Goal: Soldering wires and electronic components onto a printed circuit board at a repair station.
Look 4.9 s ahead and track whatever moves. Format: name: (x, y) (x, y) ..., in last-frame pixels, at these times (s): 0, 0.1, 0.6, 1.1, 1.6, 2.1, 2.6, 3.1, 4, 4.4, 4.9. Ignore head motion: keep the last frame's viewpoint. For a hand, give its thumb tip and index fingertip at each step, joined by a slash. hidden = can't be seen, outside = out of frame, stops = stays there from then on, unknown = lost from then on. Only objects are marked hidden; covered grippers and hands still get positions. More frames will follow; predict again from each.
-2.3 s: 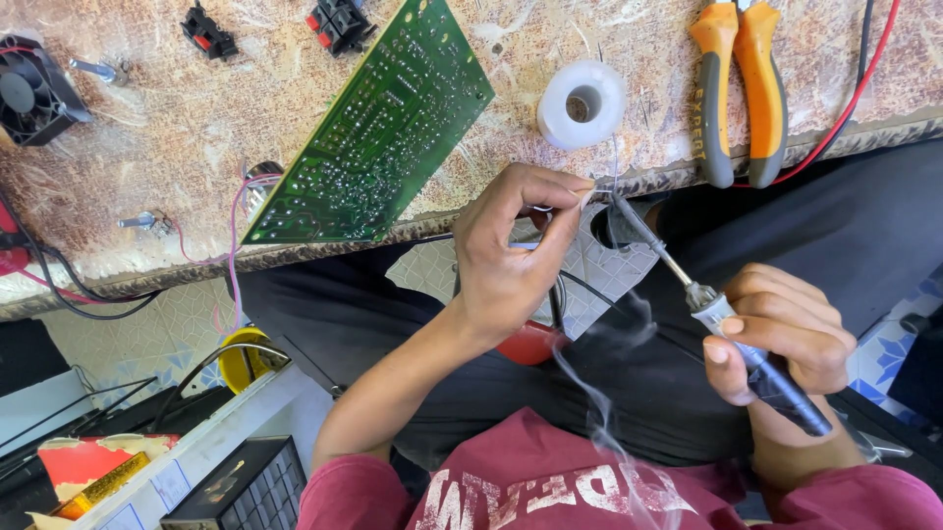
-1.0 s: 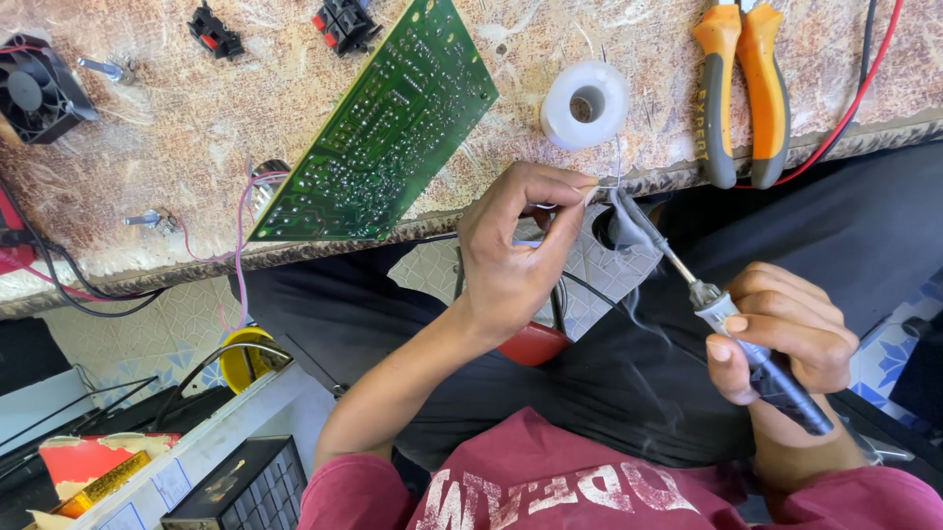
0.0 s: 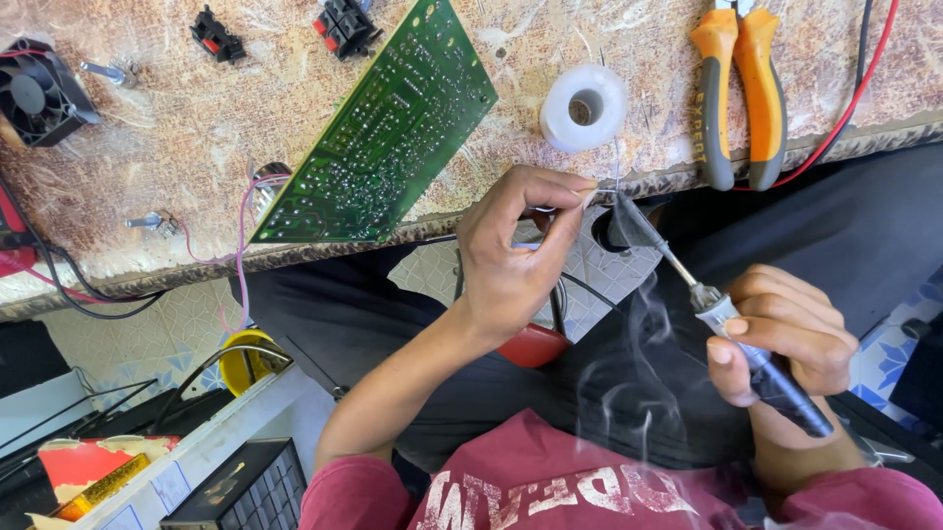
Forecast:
soldering iron: (710, 303) (714, 303) (778, 299) (709, 92) (628, 210) (634, 222) (697, 225) (659, 226) (599, 265) (594, 263) (559, 246)
white ribbon wire: (530, 244) (531, 244) (551, 224) (525, 242) (519, 258) (530, 261) (575, 262) (536, 347) (541, 424) (567, 413) (584, 397)
orange-handled cutting pliers: (738, 72) (738, 72) (738, 72) (738, 72) (738, 72) (738, 72) (738, 72) (738, 72) (738, 72) (738, 72) (906, 148)
left hand: (581, 198)/(574, 207) (582, 199)/(574, 206) (576, 218)/(571, 211) (554, 244)/(546, 223) (553, 257)/(518, 222) (566, 269)/(536, 226) (589, 278)/(595, 225) (575, 324)/(589, 308) (610, 435)/(618, 422) (621, 399)/(625, 392) (618, 358)/(633, 360)
right hand: (716, 341)/(729, 332) (718, 342)/(732, 335) (766, 354)/(806, 335) (719, 153)/(737, 126) (576, 267)/(586, 250) (581, 265)/(603, 268) (618, 283)/(654, 285) (620, 290)/(624, 274) (592, 344)/(589, 278) (720, 176)/(781, 120) (905, 217)/(920, 97)

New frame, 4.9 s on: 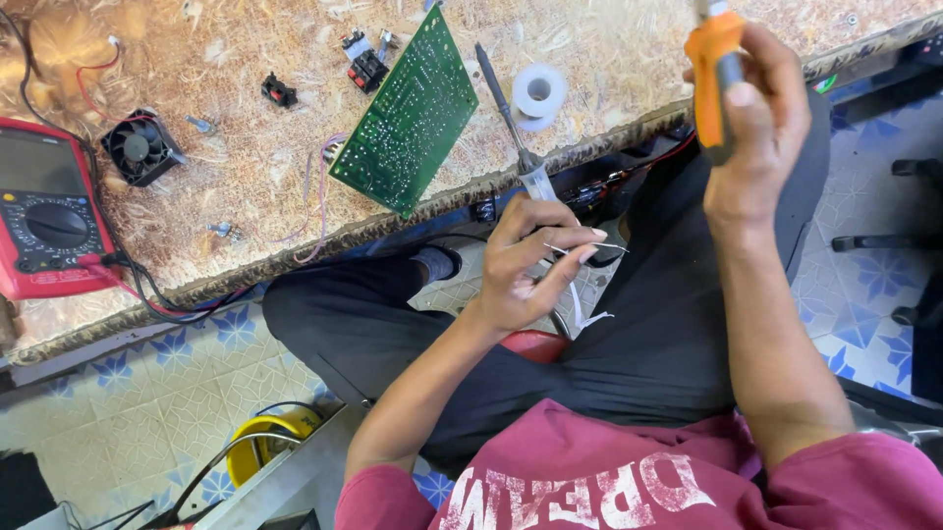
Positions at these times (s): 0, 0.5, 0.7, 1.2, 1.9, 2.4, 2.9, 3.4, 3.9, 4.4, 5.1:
soldering iron: (530, 166) (495, 179) (505, 181) (516, 175) stops
orange-handled cutting pliers: (716, 62) (646, 256) (622, 271) (602, 280) (599, 278) (595, 272) (598, 271) (598, 270) (599, 271) (599, 272) (610, 268)
left hand: (590, 245)/(598, 236) (588, 258)/(588, 254) (591, 266)/(587, 267) (582, 268)/(570, 274) (578, 271)/(567, 275) (576, 264)/(561, 270) (574, 264)/(561, 271) (575, 266)/(562, 272) (576, 264)/(562, 270) (576, 264)/(563, 270) (590, 252)/(589, 246)
right hand: (727, 96)/(722, 42) (601, 263)/(624, 230) (585, 270)/(601, 243) (576, 278)/(580, 245) (573, 275)/(576, 243) (574, 266)/(575, 234) (579, 262)/(577, 233) (576, 263)/(577, 234) (578, 264)/(577, 236) (576, 265)/(576, 237) (593, 255)/(591, 234)

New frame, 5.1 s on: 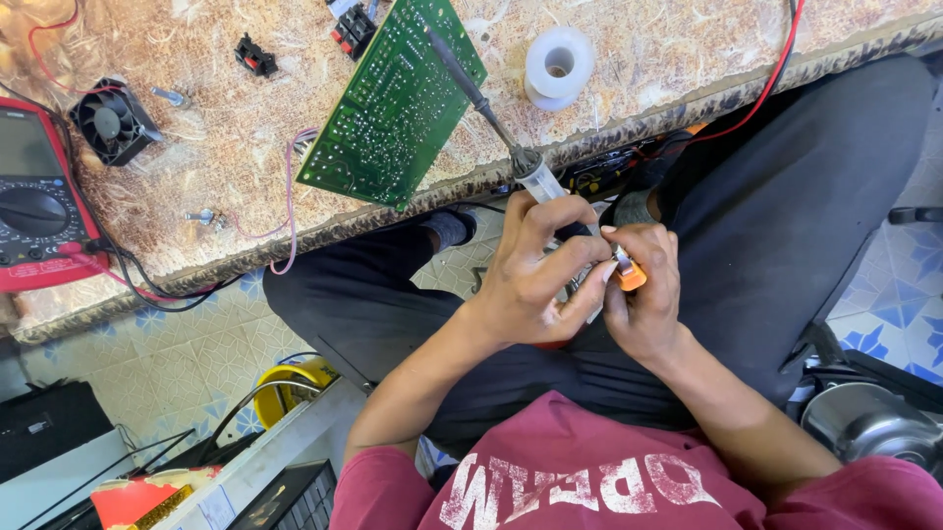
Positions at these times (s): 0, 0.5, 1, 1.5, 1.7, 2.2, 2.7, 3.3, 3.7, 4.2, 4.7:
soldering iron: (528, 163) (530, 161) (531, 160) (543, 168) (548, 172) (547, 172) (541, 170) (555, 177) (556, 179) (559, 173) (546, 174)
white ribbon wire: (592, 277) (593, 279) (593, 280) (595, 281) (598, 284) (600, 297) (608, 297) (618, 337) (608, 327) (625, 298) (599, 310)
orange-handled cutting pliers: (628, 271) (621, 275) (621, 274) (625, 279) (629, 281) (644, 273) (648, 316) (701, 293) (688, 288) (667, 309) (650, 286)
left hand: (603, 265)/(603, 257) (592, 266)/(594, 265) (588, 266)/(590, 266) (593, 273)/(596, 272) (598, 276)/(599, 275) (600, 282)/(605, 278) (610, 284)/(617, 276) (604, 323)/(643, 279) (631, 311)/(639, 290) (621, 300)/(630, 291) (592, 310)/(593, 305)
right hand: (610, 254)/(609, 233) (593, 259)/(594, 232) (597, 260)/(598, 236) (602, 262)/(601, 246) (604, 264)/(606, 250) (615, 260)/(621, 245) (589, 297)/(612, 282) (642, 311)/(659, 293) (630, 310)/(653, 288) (605, 301)/(633, 286) (604, 290)/(608, 255)

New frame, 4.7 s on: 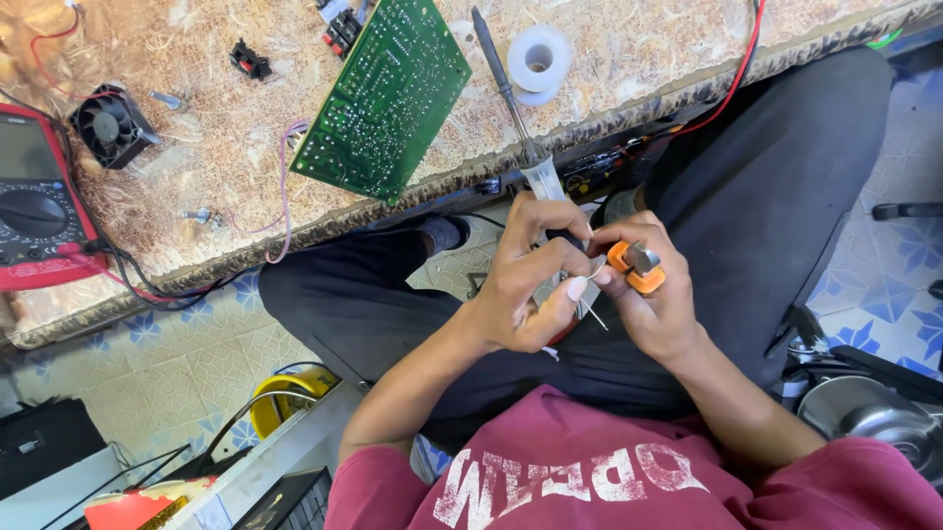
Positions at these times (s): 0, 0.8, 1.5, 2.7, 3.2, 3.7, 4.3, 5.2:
white ribbon wire: (588, 289) (587, 293) (604, 282) (584, 283) (582, 283) (582, 282) (583, 282) (575, 303)
orange-handled cutting pliers: (637, 266) (627, 280) (632, 273) (615, 279) (613, 279) (612, 278) (612, 280) (649, 219)
left hand: (580, 284)/(582, 282) (580, 287)/(586, 284) (607, 277)/(602, 265) (581, 279)/(575, 278) (578, 275)/(572, 276) (578, 276)/(571, 277) (578, 277)/(571, 278) (576, 294)/(567, 292)
right hand: (593, 272)/(597, 239) (589, 292)/(591, 263) (598, 278)/(604, 256) (581, 289)/(589, 264) (578, 289)/(587, 264) (577, 290)/(585, 263) (579, 291)/(588, 268) (613, 217)/(634, 181)

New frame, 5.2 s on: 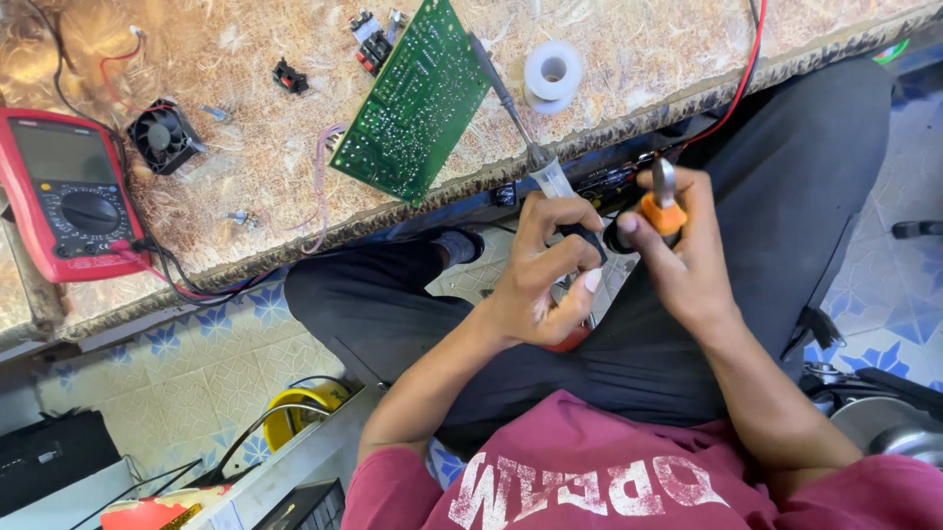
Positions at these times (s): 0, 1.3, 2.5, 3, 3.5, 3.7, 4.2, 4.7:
soldering iron: (542, 160) (485, 166) (538, 149) (567, 148) (648, 75) outside outside (605, 30)
white ribbon wire: (592, 289) (554, 270) (567, 272) (563, 281) (391, 316) (304, 307) (336, 262) (378, 245)
orange-handled cutting pliers: (662, 209) (625, 31) stops
green circuit board: (414, 103) (414, 103) (414, 103) (414, 103) (414, 103) (414, 103) (429, 125) (480, 148)
left hand: (593, 278)/(584, 279) (544, 280)/(544, 274) (572, 265)/(571, 262) (571, 276)/(572, 270) (300, 268)/(315, 254) (147, 196)/(184, 195) (269, 161)/(309, 165) (420, 184)/(421, 178)
right hand: (627, 212)/(647, 178) (564, 271)/(559, 255) (563, 202)/(539, 176) (577, 191)/(563, 170) (626, 149)/(639, 100) (508, 63)/(502, 26) (484, 66)/(482, 16) (547, 120)/(568, 99)

